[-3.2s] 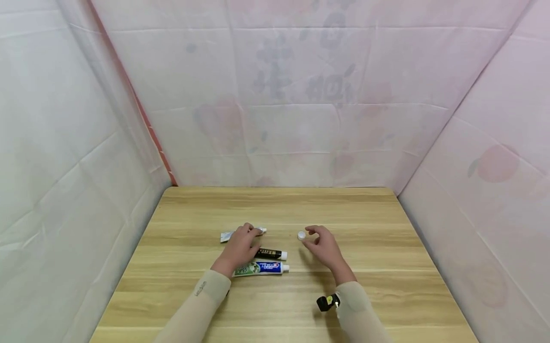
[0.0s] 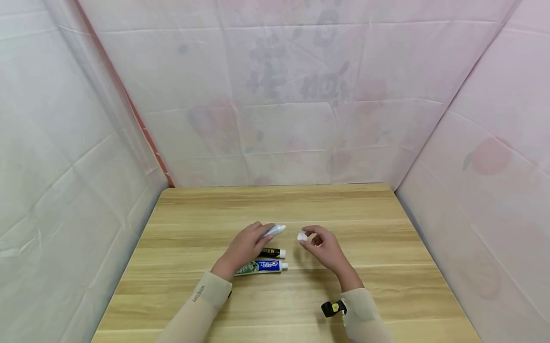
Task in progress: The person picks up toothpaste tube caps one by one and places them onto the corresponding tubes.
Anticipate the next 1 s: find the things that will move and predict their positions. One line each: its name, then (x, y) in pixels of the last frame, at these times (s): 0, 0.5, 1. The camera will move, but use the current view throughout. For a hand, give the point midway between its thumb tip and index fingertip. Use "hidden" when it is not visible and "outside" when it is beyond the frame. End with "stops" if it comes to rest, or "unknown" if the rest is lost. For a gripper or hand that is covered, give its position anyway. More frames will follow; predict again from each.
silver toothpaste tube: (265, 234) (275, 240) (279, 241)
left hand: (279, 234) (288, 239) (291, 242)

